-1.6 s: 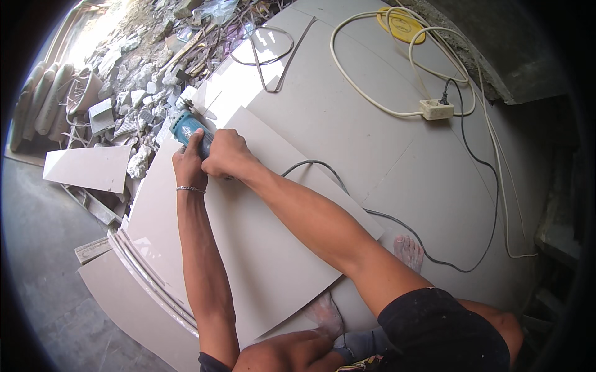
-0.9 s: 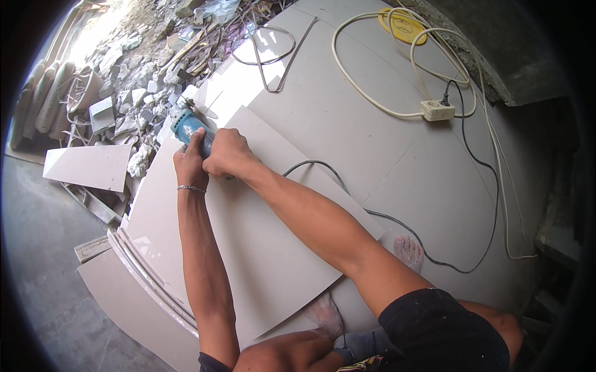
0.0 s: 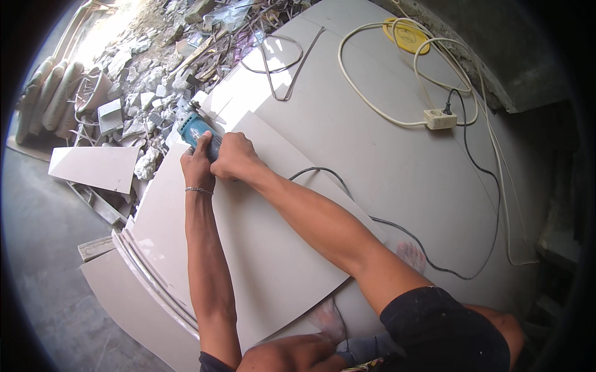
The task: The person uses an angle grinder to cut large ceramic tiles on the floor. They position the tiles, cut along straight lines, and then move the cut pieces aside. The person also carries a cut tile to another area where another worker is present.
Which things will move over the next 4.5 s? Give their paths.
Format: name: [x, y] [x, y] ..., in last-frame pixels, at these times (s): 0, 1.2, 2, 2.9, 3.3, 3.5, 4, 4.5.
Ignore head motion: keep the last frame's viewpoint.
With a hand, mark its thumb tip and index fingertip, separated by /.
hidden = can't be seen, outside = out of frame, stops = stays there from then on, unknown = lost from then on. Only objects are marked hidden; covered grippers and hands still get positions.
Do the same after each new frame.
teal angle grinder: [200, 133] [206, 217] [350, 99] [336, 101] stops
small square tile offcut: hidden [216, 100] [216, 100] [216, 100] [233, 82] [227, 77] [186, 103] [140, 155]
left hand: [207, 131]/[210, 139] [235, 226]/[202, 213] [304, 208]/[299, 195] [203, 151]/[184, 147] [197, 148]/[174, 146] [198, 148]/[174, 147] stops
right hand: [221, 167]/[229, 156] [241, 248]/[251, 226] [359, 134]/[371, 115] [298, 140]/[309, 124] [231, 91]/[246, 83] [230, 73]/[239, 72] [189, 93]/[194, 93] [180, 129]/[190, 96]

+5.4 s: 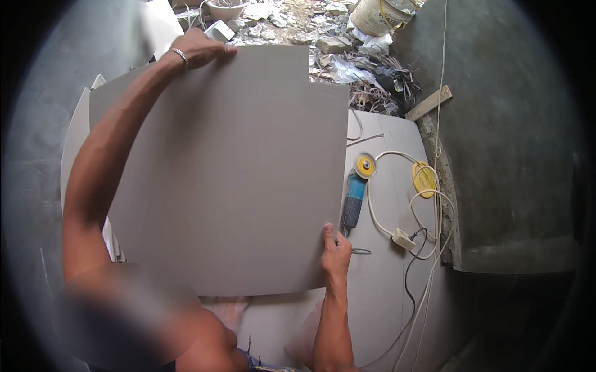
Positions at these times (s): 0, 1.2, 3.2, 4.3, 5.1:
teal angle grinder: [357, 189] [357, 189] [344, 192] [469, 184] [475, 170]
large beige ceramic tile: [223, 167] [176, 126] [185, 112] [141, 88] [141, 88]
right hand: [328, 221]/[325, 241] [302, 152]/[302, 153] [329, 208]/[348, 209] [454, 218]/[455, 187] [492, 202]/[453, 171]

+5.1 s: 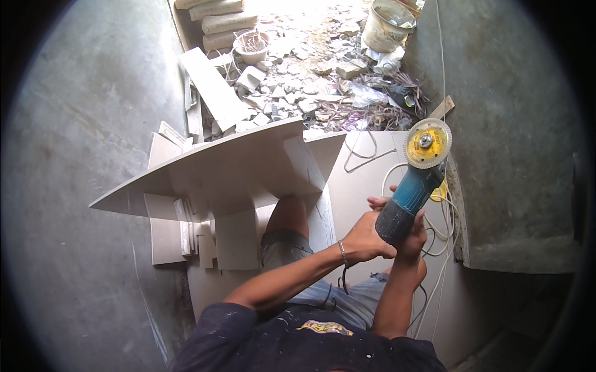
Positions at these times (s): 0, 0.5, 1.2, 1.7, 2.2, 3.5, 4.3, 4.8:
teal angle grinder: [413, 189] [412, 188] [413, 195] [419, 196] [420, 195] [437, 165] [403, 167] [395, 170]
large beige ceramic tile: [233, 175] [233, 175] [233, 175] [233, 175] [233, 175] [242, 181] [247, 183] [247, 184]
left hand: [392, 252]/[390, 229] [389, 242]/[382, 221] [393, 253]/[390, 226] [394, 246]/[387, 220] [391, 246]/[384, 218] [236, 161]/[226, 134] [232, 160]/[229, 146] [233, 162]/[229, 147]
right hand: [424, 210]/[397, 190] [429, 200]/[396, 183] [430, 203]/[399, 194] [436, 203]/[404, 190] [438, 206]/[404, 192] [435, 203]/[443, 175] [410, 195]/[410, 163] [403, 195]/[402, 164]

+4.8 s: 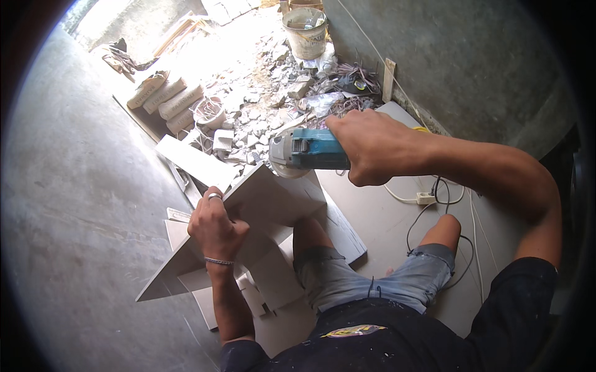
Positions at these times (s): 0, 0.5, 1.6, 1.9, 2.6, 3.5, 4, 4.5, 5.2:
right hand: [363, 164]/[350, 141] [361, 163]/[350, 141] [361, 165]/[355, 148] [361, 166]/[354, 149] [360, 167]/[349, 144] [356, 165]/[351, 152] [360, 164]/[357, 154] stops

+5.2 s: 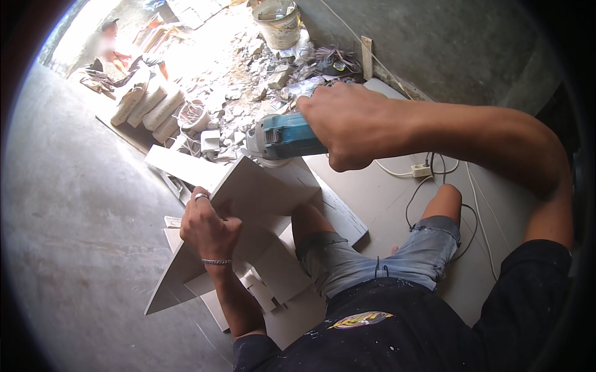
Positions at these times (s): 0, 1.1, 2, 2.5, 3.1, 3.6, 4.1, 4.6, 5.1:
teal angle grinder: [292, 137] [292, 139] [290, 140] [289, 140] [284, 137] [290, 134] [339, 87] [408, 105] [402, 143]
large beige ceramic tile: [246, 220] [246, 221] [247, 222] [246, 221] [246, 221] [246, 221] [237, 225] [223, 234] [223, 234]
left hand: [219, 209]/[206, 197] [221, 210]/[207, 198] [222, 207]/[208, 199] [222, 203]/[206, 196] [219, 206]/[206, 198] [217, 209]/[205, 197] [227, 212]/[212, 197] [272, 195]/[247, 180] [412, 211]/[407, 201]
right hand: [342, 141]/[338, 133] [342, 142]/[340, 134] [343, 145]/[336, 134] [343, 145]/[339, 139] [340, 148]/[323, 125] [343, 141]/[334, 129] [376, 117]/[369, 90] [400, 129]/[401, 122] [392, 160]/[387, 160]

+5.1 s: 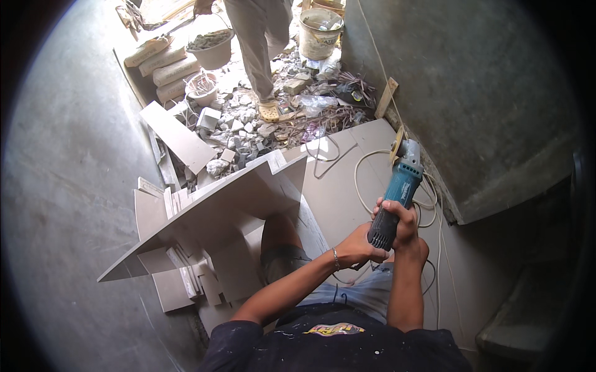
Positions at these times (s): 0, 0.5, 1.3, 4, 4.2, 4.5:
teal angle grinder: [399, 191] [396, 194] [399, 202] [322, 244] [341, 228] [352, 207]
large beige ceramic tile: [214, 223] [214, 223] [222, 252] [216, 184] [213, 186] [213, 178]
left hand: [389, 252]/[386, 242] [390, 249]/[382, 246] [266, 230]/[268, 210] [198, 134]/[194, 104] [194, 139]/[193, 108] [197, 136]/[189, 110]
right hand: [387, 203]/[381, 201] [415, 190]/[383, 199] [410, 202]/[389, 215] [317, 259]/[332, 255] [336, 242]/[346, 241] [349, 221]/[356, 221]

